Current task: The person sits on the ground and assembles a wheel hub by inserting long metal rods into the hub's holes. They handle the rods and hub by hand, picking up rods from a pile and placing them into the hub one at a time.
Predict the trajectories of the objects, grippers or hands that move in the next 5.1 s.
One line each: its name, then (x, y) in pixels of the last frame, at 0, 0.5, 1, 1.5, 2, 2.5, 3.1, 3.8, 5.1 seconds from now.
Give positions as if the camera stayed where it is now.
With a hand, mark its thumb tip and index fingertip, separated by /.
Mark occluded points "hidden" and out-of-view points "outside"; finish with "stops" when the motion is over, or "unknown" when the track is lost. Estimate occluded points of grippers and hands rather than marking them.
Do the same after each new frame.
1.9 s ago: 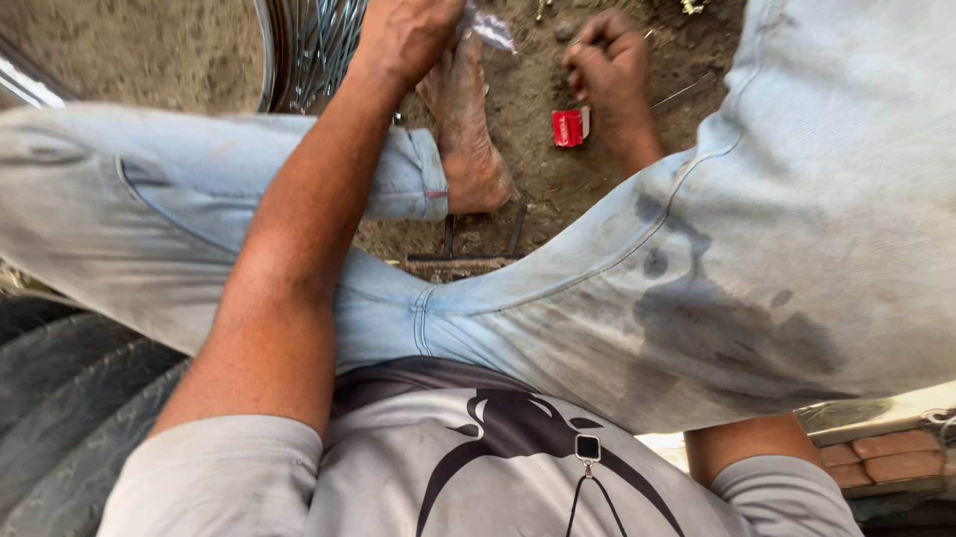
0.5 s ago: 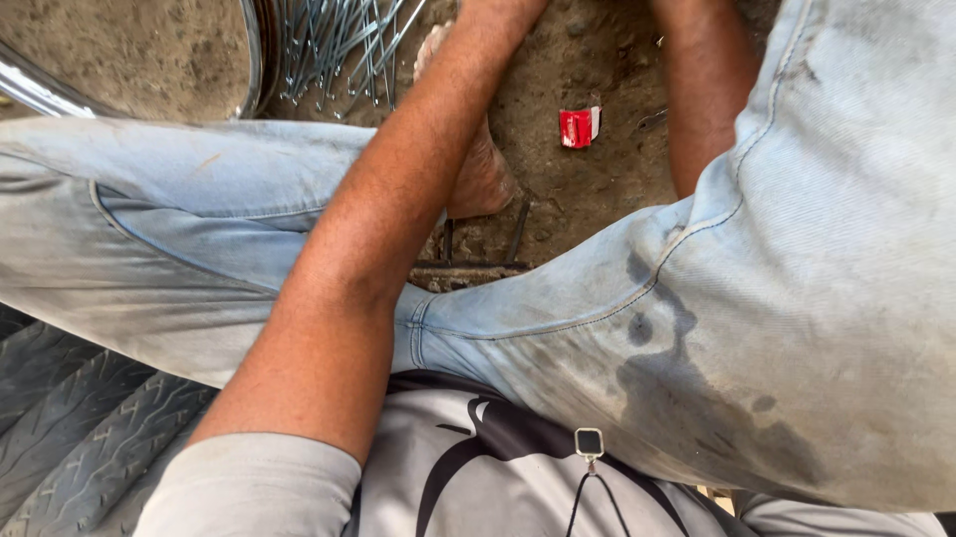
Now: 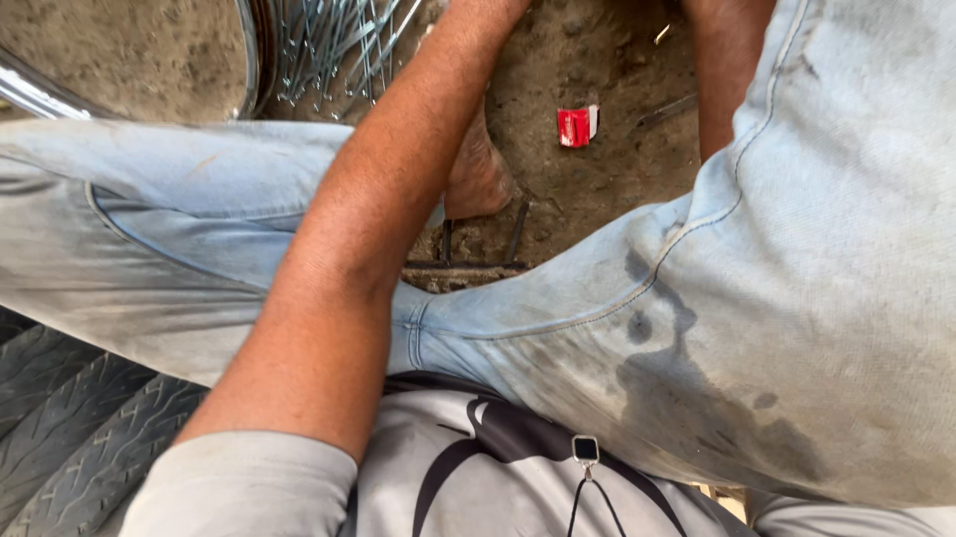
bundle of spokes with brass nipples: hidden hidden (506, 192) (253, 7) (546, 170) (549, 169) (445, 91) (448, 85) (447, 50)
right hand: (770, 79)/(764, 88) (787, 132)/(778, 134) (721, 98)/(698, 69) (392, 170)/(399, 158) (563, 9)/(525, 15) (509, 259)/(540, 40) (553, 64)/(552, 37) (554, 49)/(533, 23) (529, 44)/(525, 6)

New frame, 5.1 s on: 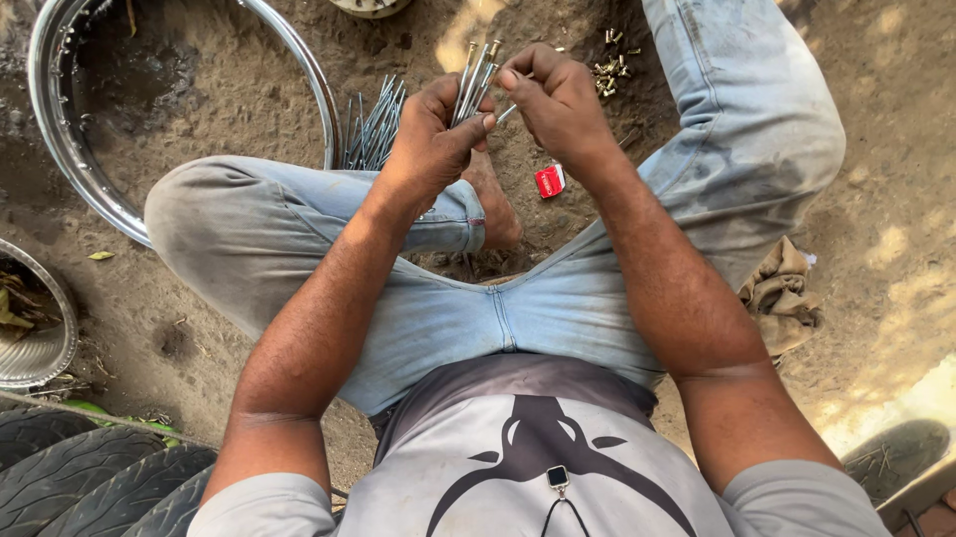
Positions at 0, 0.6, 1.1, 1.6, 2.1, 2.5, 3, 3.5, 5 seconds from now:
bundle of spokes with brass nipples: (469, 98) (483, 109) (474, 90) (474, 91) (472, 96) (475, 86) (473, 82) stops
left hand: (494, 119)/(493, 106) (486, 134)/(495, 128) (498, 114)/(498, 112) (496, 115)/(496, 115) (492, 105)/(498, 105) (494, 99)/(488, 109) (497, 108)/(494, 101) (488, 116)/(490, 105) (491, 99)/(497, 96)
right hand: (514, 86)/(508, 69) (526, 85)/(514, 79) (515, 87)/(520, 72) (506, 89)/(502, 70) (515, 67)/(516, 75) (527, 47)/(517, 59) (532, 64)/(511, 41) (538, 66)/(520, 35) (517, 65)/(516, 70)

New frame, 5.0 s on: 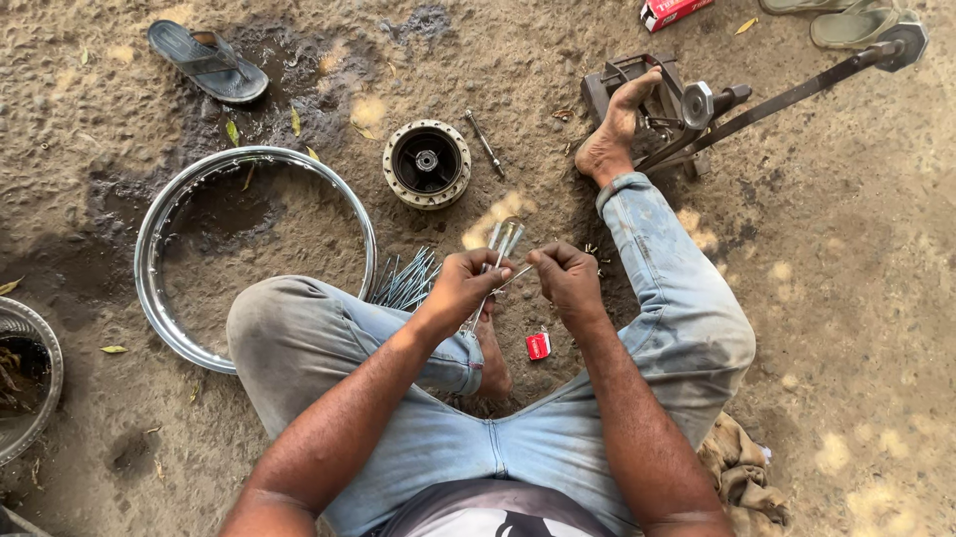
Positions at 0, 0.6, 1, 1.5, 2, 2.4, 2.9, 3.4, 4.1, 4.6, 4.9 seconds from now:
bundle of spokes with brass nipples: (496, 261) (495, 260) (489, 256) (499, 264) (498, 268) (477, 263) (414, 297) hidden hidden hidden hidden
bundle of silver spokes: (406, 280) (406, 280) (406, 280) (406, 280) (406, 280) (406, 280) (406, 280) (406, 280) (431, 286) (431, 298) (431, 309)
left hand: (510, 277)/(514, 276) (506, 281)/(503, 277) (492, 289)/(500, 286) (513, 287)/(501, 287) (507, 287)/(499, 286) (465, 283)/(471, 254) (399, 298)/(404, 285) (427, 333)/(380, 289) (410, 307)/(398, 292) unknown
right hand: (530, 258)/(528, 262) (525, 262)/(522, 258) (533, 264)/(521, 257) (538, 255)/(537, 241) (539, 257)/(537, 245) (748, 261)/(724, 261) (586, 280)/(585, 283) (592, 326)/(593, 324) (603, 355)/(605, 358) (611, 340)/(611, 348) (649, 321)/(644, 334)

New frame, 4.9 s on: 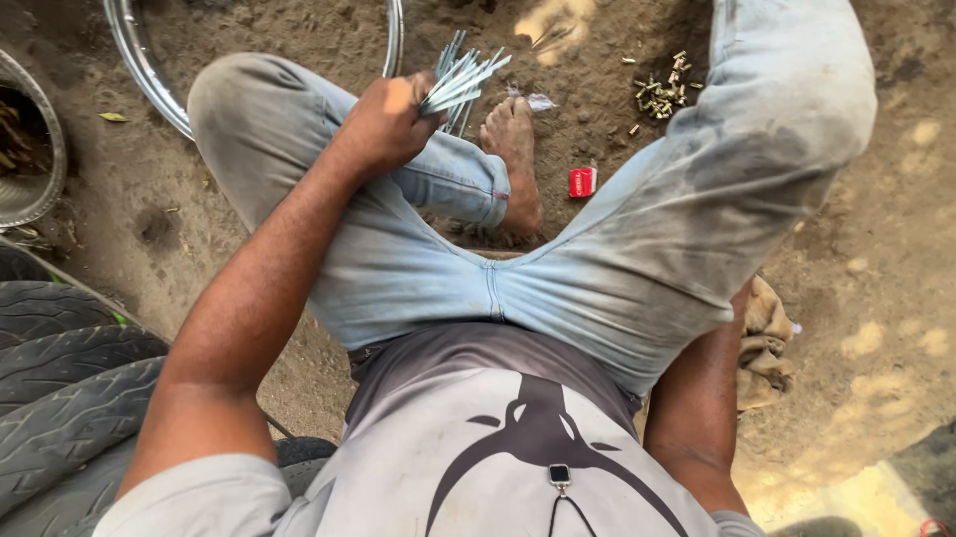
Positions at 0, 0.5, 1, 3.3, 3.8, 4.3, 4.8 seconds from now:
bundle of silver spokes: (453, 85) (478, 143) (535, 188) (707, 145) (691, 85) (743, 89) (740, 68)
single silver spoke: hidden hidden hidden (658, 129) (641, 98) (691, 100) (660, 116)
left hand: (445, 109)/(432, 85) (469, 159)/(464, 128) (512, 203)/(503, 180) unknown
right hand: (727, 162)/(715, 178) (951, 165)/(933, 158) (548, 151)/(545, 122) (710, 88)/(690, 92) (694, 59)/(668, 70) (723, 83)/(698, 88) (692, 88)/(683, 97)

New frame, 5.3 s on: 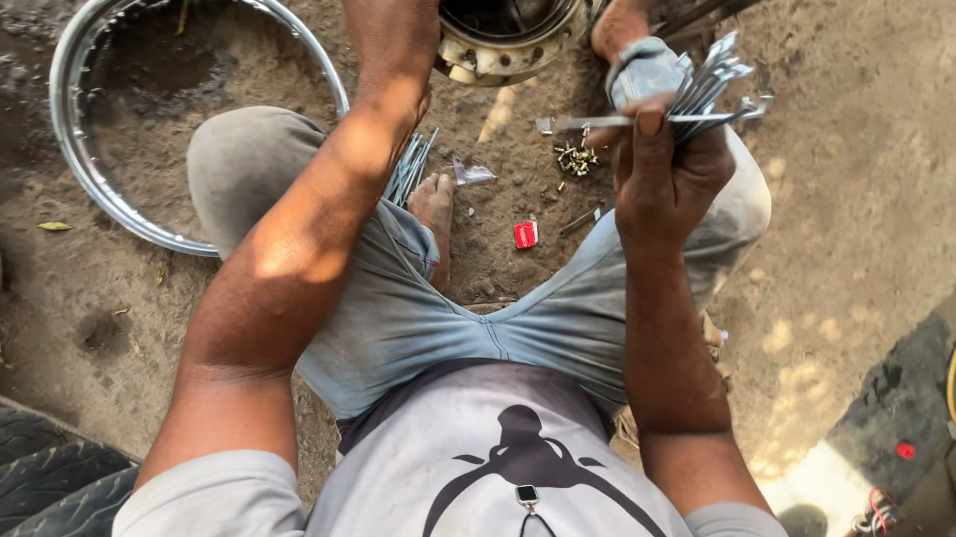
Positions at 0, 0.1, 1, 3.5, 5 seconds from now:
bundle of silver spokes: (699, 90) (696, 74) (621, 77) (525, 54) (748, 67)
single silver spoke: (650, 119) (636, 100) (591, 101) hidden (510, 138)
right hand: (654, 117)/(643, 109) (637, 102)/(625, 92) (583, 88)/(580, 86) (489, 43)/(510, 48) (725, 54)/(691, 71)

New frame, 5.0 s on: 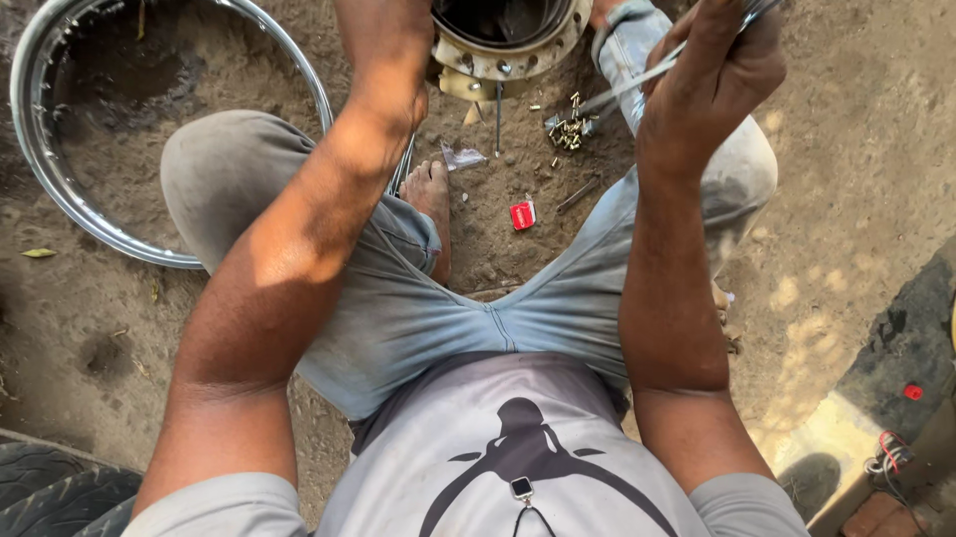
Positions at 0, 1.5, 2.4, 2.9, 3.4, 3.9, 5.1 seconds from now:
metal wheel hub: (505, 30) (505, 30) outside (504, 21) (482, 13) (488, 24) (478, 33)
bundle of silver spokes: (747, 15) (657, 15) outside (638, 98) (659, 78) (675, 78) (563, 7)
single silver spoke: (657, 70) (598, 44) (569, 64) (554, 74) (564, 51) (572, 66) hidden
right hand: (722, 2)/(685, 25) outside (715, 5)/(685, 45) (648, 59)/(630, 73) (695, 43)/(676, 40) (683, 30)/(673, 24) (538, 20)/(559, 11)

